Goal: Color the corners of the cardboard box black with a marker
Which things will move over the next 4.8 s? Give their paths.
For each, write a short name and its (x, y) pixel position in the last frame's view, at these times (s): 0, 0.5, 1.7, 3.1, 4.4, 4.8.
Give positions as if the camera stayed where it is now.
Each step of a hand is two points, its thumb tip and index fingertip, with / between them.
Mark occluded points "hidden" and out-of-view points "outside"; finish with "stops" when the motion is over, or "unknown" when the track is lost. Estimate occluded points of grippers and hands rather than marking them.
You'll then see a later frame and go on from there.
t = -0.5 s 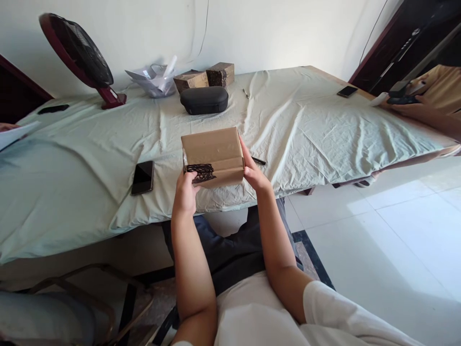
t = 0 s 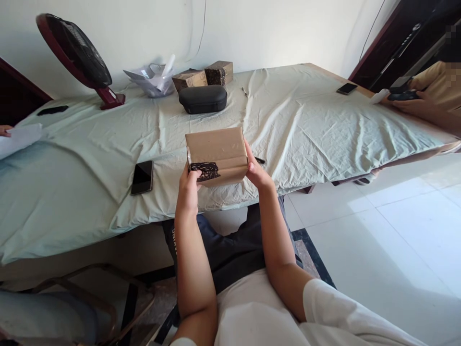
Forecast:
taped cardboard box with a blackened corner: (216, 157) (206, 159) hidden (216, 165) (209, 165) (202, 166)
black marker pen: (260, 161) (260, 161) hidden (265, 163) (251, 167) (225, 160)
left hand: (199, 170)/(199, 162) (206, 179)/(186, 164) unknown
right hand: (248, 164)/(236, 134) (236, 153)/(232, 149) (245, 157)/(240, 152) (263, 147)/(248, 141) (235, 154)/(234, 151) (206, 147)/(207, 151)

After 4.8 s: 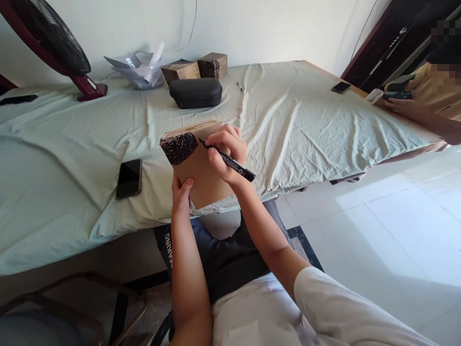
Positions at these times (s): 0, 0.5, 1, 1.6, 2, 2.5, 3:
black marker pen: (228, 161) (221, 156) (239, 159) (252, 161) (243, 163) (237, 155) (240, 159)

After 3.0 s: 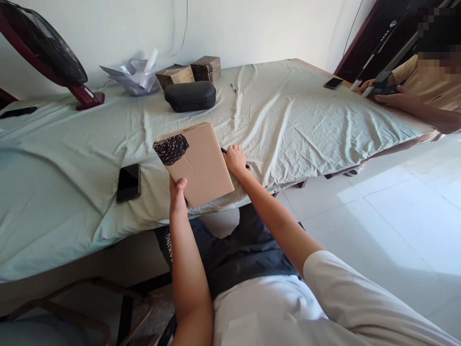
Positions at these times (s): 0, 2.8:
taped cardboard box with a blackened corner: (197, 164) (178, 149)
right hand: (225, 153)/(227, 153) (198, 182)/(211, 152)

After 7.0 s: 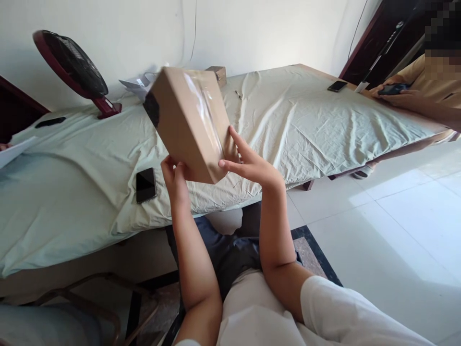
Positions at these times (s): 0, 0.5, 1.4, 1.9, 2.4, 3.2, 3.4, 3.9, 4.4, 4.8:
taped cardboard box with a blackened corner: (191, 123) (217, 135) (207, 154) (207, 159) (196, 165) (198, 164) (199, 164) (194, 163) (204, 174) (188, 160)
black marker pen: (239, 157) (239, 157) (239, 157) (239, 157) (239, 157) (240, 159) (239, 160) (242, 146) (227, 143) (218, 175)
left hand: (181, 162)/(173, 154) (222, 172)/(213, 146) (192, 165)/(180, 160) (202, 176)/(184, 158) (195, 183)/(167, 162) (196, 179)/(167, 160) (196, 178)/(167, 161) (196, 171)/(163, 159) (198, 173)/(169, 156) (212, 170)/(162, 149)

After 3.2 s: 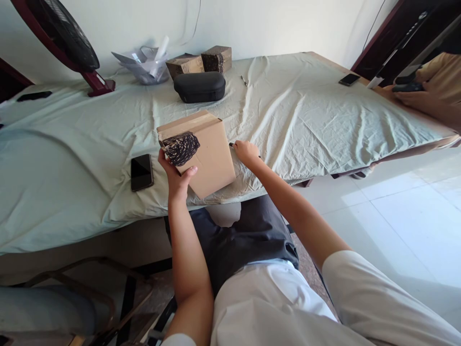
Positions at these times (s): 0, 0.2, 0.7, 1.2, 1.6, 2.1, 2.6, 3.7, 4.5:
taped cardboard box with a blackened corner: (198, 153) (199, 153) (195, 151) (205, 164) (188, 148) (188, 141) (188, 147) stops
black marker pen: (243, 151) (243, 151) (254, 135) (263, 124) (254, 167) (234, 161) (233, 165) (231, 149) (231, 152)
left hand: (196, 168)/(164, 146) (196, 168)/(165, 148) (196, 161)/(161, 145) (198, 163)/(167, 141) (214, 161)/(159, 132) (212, 154)/(163, 135) (208, 157)/(159, 139) (205, 158)/(156, 137) (203, 160)/(156, 136)
right hand: (233, 144)/(236, 149) (237, 154)/(239, 144) (248, 119)/(238, 120) (232, 115)/(214, 115) (229, 141)/(220, 146) (212, 142)/(215, 147) (210, 151)/(213, 154) (218, 136)/(221, 139) (217, 137)/(219, 141)

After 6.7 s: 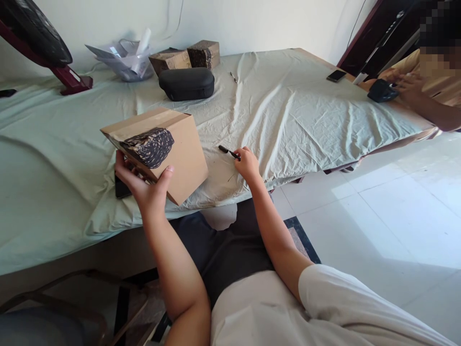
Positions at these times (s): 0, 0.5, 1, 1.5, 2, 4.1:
taped cardboard box with a blackened corner: hidden (161, 152) (162, 153) (166, 152) (166, 157) (181, 158)
black marker pen: (236, 157) (230, 151) (226, 149) (225, 147) (243, 141) hidden
black marker cap: (223, 149) (220, 144) (218, 144) (218, 142) (237, 128) hidden
right hand: (238, 159)/(233, 155) (231, 153)/(226, 147) (222, 149)/(222, 145) (223, 147)/(223, 146) (238, 123)/(235, 138) (212, 140)/(205, 128)

